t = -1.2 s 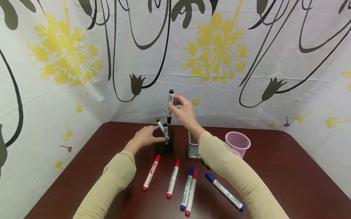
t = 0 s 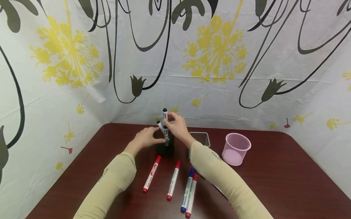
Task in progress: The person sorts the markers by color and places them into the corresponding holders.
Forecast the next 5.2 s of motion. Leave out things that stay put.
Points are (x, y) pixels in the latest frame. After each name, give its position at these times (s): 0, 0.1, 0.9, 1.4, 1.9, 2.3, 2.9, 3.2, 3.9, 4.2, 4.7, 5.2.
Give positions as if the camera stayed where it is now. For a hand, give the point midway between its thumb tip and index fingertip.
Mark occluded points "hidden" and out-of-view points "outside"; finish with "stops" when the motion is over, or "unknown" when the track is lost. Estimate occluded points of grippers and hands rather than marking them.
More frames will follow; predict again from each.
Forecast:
black-capped white marker: (166, 122) (165, 124) (166, 129) (166, 133) hidden hidden hidden hidden hidden hidden hidden hidden
left hand: (166, 134) (166, 134) (166, 134) (167, 134) (167, 134) (167, 133) (167, 134) (167, 134) (166, 134) (166, 134) (162, 131) (189, 168)
right hand: (167, 118) (166, 119) (167, 125) (167, 126) (173, 121) (190, 116) (206, 126) (205, 133) (204, 138) stops

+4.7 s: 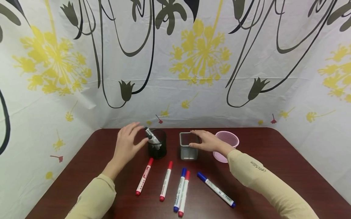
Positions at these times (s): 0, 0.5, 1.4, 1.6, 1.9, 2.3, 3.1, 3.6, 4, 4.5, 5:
blue-capped white marker: (180, 190) (180, 190) (180, 190) (180, 190) (180, 192) (183, 193) (190, 196) (192, 187) (191, 174) (189, 150) (187, 132)
left hand: (150, 134) (178, 168) (184, 196) (184, 197) (185, 198) (188, 198) (196, 198) (198, 187) (197, 171) (195, 147) (193, 128)

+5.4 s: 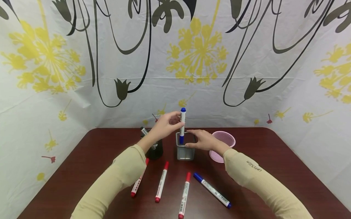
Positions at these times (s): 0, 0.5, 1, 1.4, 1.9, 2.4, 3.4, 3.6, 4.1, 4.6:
blue-capped white marker: (182, 126) (184, 126) (183, 132) (182, 139) (181, 142) stops
left hand: (188, 120) (189, 120) (189, 128) (187, 134) (186, 137) (186, 136) (195, 151) (203, 166) (210, 189) (215, 193)

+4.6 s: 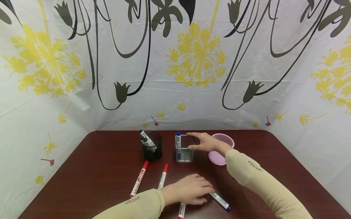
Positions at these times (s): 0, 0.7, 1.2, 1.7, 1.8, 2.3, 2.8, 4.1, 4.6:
blue-capped white marker: (212, 193) (209, 198) (207, 200) (206, 202) (206, 202) (195, 194) (187, 176) (175, 127) (172, 116)
left hand: (213, 197) (214, 198) (212, 201) (212, 203) (211, 203) (200, 195) (192, 177) (180, 125) (177, 114)

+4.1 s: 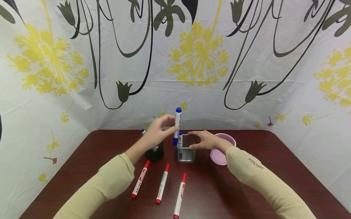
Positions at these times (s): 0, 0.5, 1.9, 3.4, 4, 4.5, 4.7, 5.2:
blue-capped white marker: (177, 127) (174, 116) (181, 124) (182, 136) (182, 142) stops
left hand: (182, 125) (178, 114) (184, 120) (187, 131) (187, 132) (184, 128) (183, 129) (182, 151)

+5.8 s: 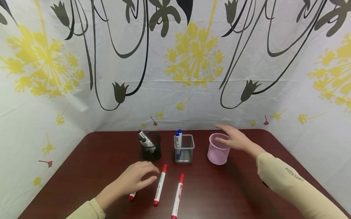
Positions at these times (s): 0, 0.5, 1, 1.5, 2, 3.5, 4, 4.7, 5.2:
red marker with red label: (138, 181) (138, 181) (139, 181) (141, 182) (144, 181) (192, 193) (208, 181) (215, 160) (217, 143)
left hand: (160, 176) (144, 180) (141, 185) (143, 189) (149, 187) (196, 192) (210, 177) (217, 154) (220, 136)
right hand: (219, 133) (224, 139) stops

